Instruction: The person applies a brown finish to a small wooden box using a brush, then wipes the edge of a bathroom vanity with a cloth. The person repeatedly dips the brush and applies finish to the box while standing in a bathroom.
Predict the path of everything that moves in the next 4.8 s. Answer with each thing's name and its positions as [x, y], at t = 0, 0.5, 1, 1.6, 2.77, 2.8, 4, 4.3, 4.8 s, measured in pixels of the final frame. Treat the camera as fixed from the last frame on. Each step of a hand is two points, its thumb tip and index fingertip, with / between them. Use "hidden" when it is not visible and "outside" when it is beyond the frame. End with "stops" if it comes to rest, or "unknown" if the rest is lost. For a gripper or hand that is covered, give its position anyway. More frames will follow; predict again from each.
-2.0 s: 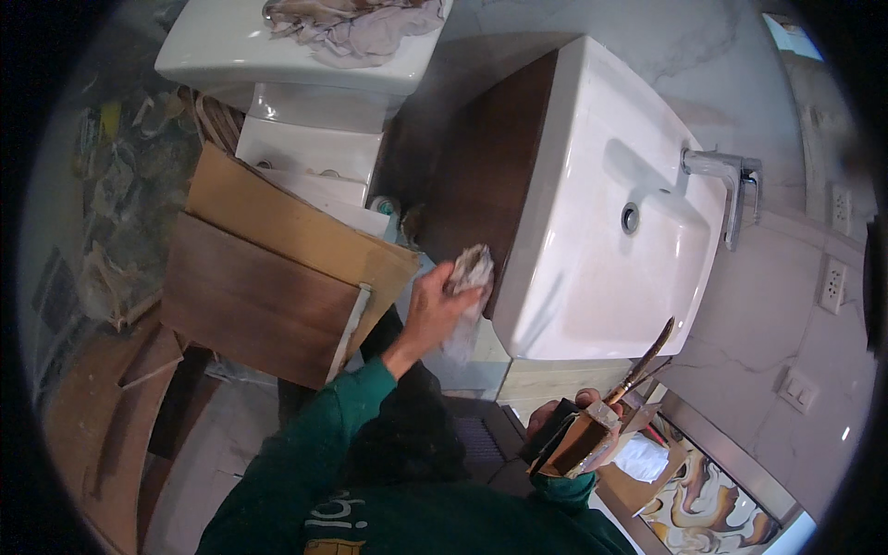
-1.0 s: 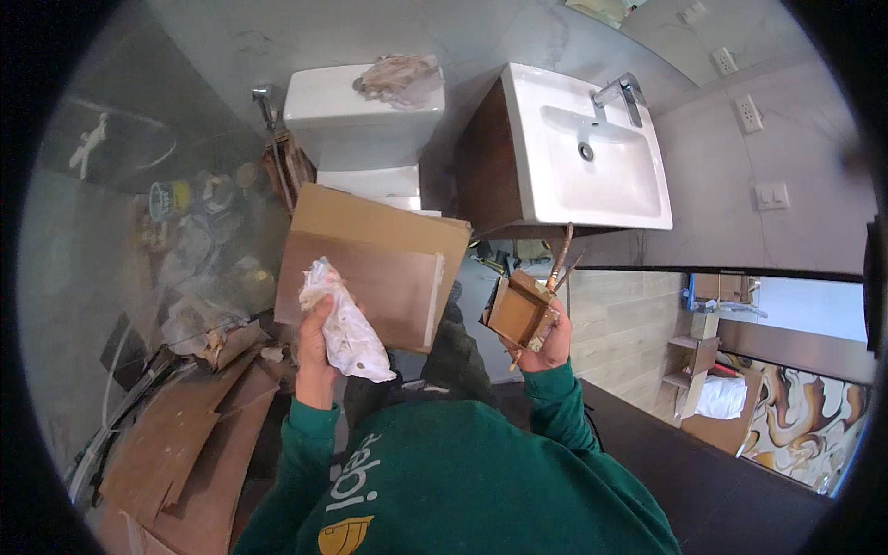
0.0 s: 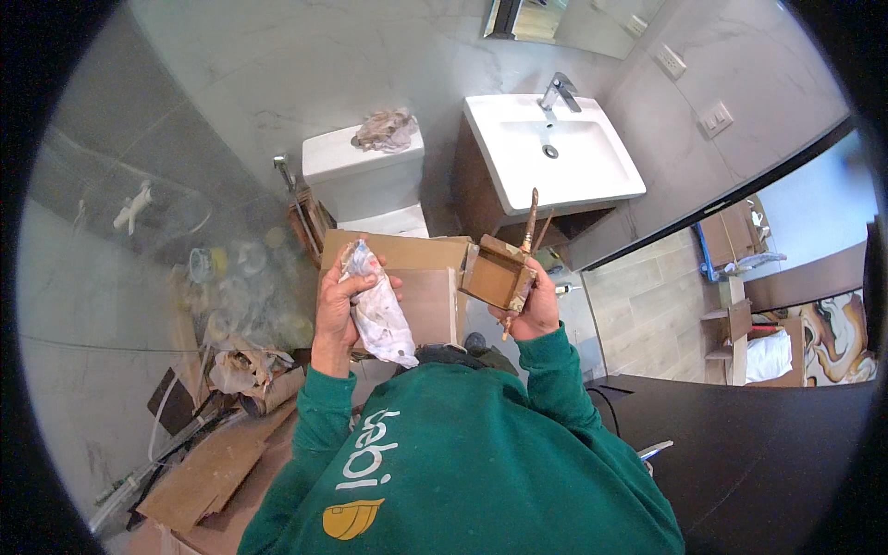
stained white cloth: [377, 305] [381, 318] [397, 338] [402, 358] [376, 351] [371, 351] [362, 351] [345, 338] [346, 338]
small wooden box: [497, 275] [466, 260] [443, 290] [446, 317] [370, 285] [361, 282] [368, 280] [384, 291] [393, 301]
large wooden-handled paintbrush: [523, 261] [492, 239] [483, 258] [441, 260] [440, 301] [448, 300] [571, 295] [531, 313] [495, 316]
thin paintbrush: [538, 243] [506, 217] hidden hidden [397, 334] [392, 328] [394, 318] [342, 278] [347, 285]
left hand: [370, 278]/[372, 255] [411, 295]/[407, 254] [437, 333]/[421, 263] [435, 367]/[438, 278] [378, 326]/[355, 264] [366, 326]/[345, 267] [376, 324]/[347, 269] [399, 342]/[362, 273] [401, 347]/[357, 270]
right hand: [527, 254]/[499, 249] [496, 232]/[467, 235] [481, 251]/[454, 257] [442, 320]/[435, 291] [439, 331]/[437, 296] [449, 330]/[444, 297] [599, 303]/[590, 284] [554, 324]/[537, 296] [502, 329]/[490, 304]

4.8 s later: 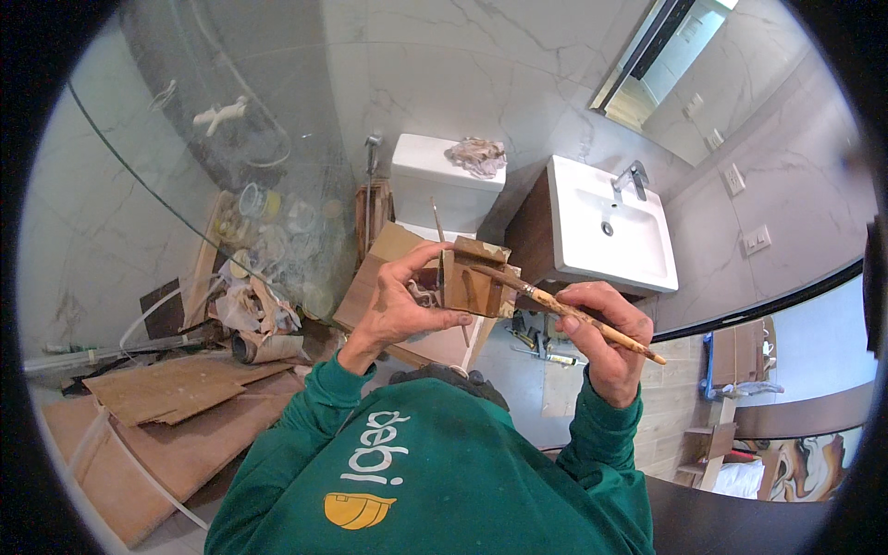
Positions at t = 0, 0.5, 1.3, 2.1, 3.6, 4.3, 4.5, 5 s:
stained white cloth: [422, 297] [427, 295] [433, 285] [431, 306] [448, 315] [450, 315] [454, 315] [445, 314]
small wooden box: [477, 280] [481, 276] [485, 267] [492, 287] [505, 326] [505, 323] [512, 321] [510, 306]
large wooden-handled paintbrush: [569, 311] [562, 320] [560, 298] [599, 284] [608, 307] [634, 324] [631, 340] [623, 348]
thin paintbrush: [444, 253] [452, 247] [453, 240] [473, 260] [495, 295] [494, 294] [500, 293] [490, 281]
left hand: [467, 322]/[457, 245] [468, 323]/[463, 247] [477, 315]/[469, 240] [463, 333]/[479, 259] [461, 370]/[502, 295] [464, 368]/[503, 290] [471, 363]/[507, 286] [476, 345]/[504, 273]
right hand: [572, 322]/[567, 301] [558, 326]/[557, 302] [557, 306]/[556, 287] [641, 306]/[623, 283] [648, 316]/[629, 299] [672, 350]/[657, 320] [662, 364]/[649, 339] [656, 369]/[640, 345]

